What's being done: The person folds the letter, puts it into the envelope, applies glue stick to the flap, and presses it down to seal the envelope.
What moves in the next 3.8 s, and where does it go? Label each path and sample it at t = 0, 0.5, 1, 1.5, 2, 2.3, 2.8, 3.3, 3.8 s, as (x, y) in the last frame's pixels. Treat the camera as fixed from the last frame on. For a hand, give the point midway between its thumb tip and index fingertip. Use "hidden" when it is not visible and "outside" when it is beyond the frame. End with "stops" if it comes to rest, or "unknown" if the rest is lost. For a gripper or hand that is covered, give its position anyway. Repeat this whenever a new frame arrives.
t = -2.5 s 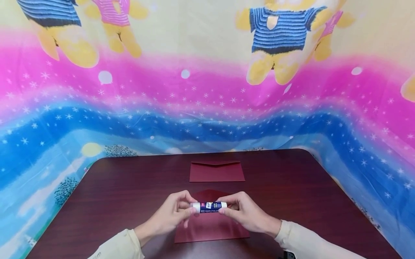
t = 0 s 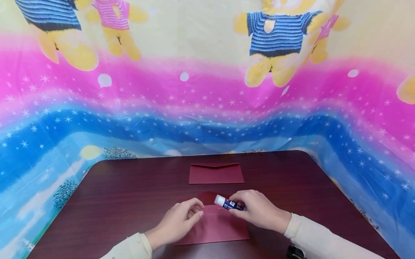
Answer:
blue and white glue stick: (229, 204) (248, 197) (267, 189) (276, 188) stops
left hand: (206, 212) (206, 214) (204, 215) (203, 217) (203, 218) (202, 218) (202, 219) (201, 215) (197, 206)
right hand: (231, 208) (250, 199) (269, 191) (279, 192) (280, 192) (280, 192) (280, 189) (279, 183) (264, 181)

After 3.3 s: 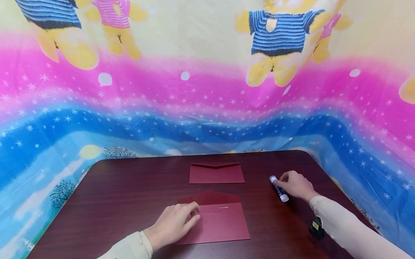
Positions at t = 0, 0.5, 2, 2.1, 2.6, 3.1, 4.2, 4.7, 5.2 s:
left hand: (201, 215) (197, 206) (202, 218) (203, 219) (219, 228) (201, 228) (193, 231) stops
right hand: (280, 183) (265, 181) (223, 222) (222, 224) (220, 227) (221, 226) (202, 231) (227, 226) (231, 226)

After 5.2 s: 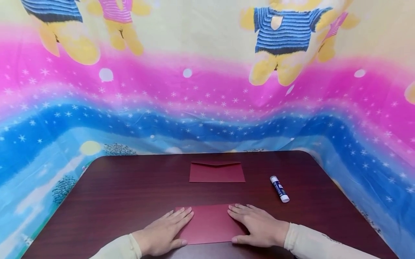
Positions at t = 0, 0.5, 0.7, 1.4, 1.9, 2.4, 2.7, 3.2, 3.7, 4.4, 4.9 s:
dark red envelope: (209, 224) (210, 224) (210, 224) (203, 221) (188, 213) (171, 208) (162, 204) (155, 194) (158, 183) (160, 174) (161, 174)
left hand: (193, 230) (195, 228) (196, 233) (189, 242) (174, 230) (160, 224) (152, 219) (146, 209) (148, 194) (149, 185) (149, 182)
right hand: (231, 227) (231, 224) (232, 230) (226, 244) (208, 236) (191, 229) (181, 225) (173, 212) (174, 199) (175, 189) (177, 185)

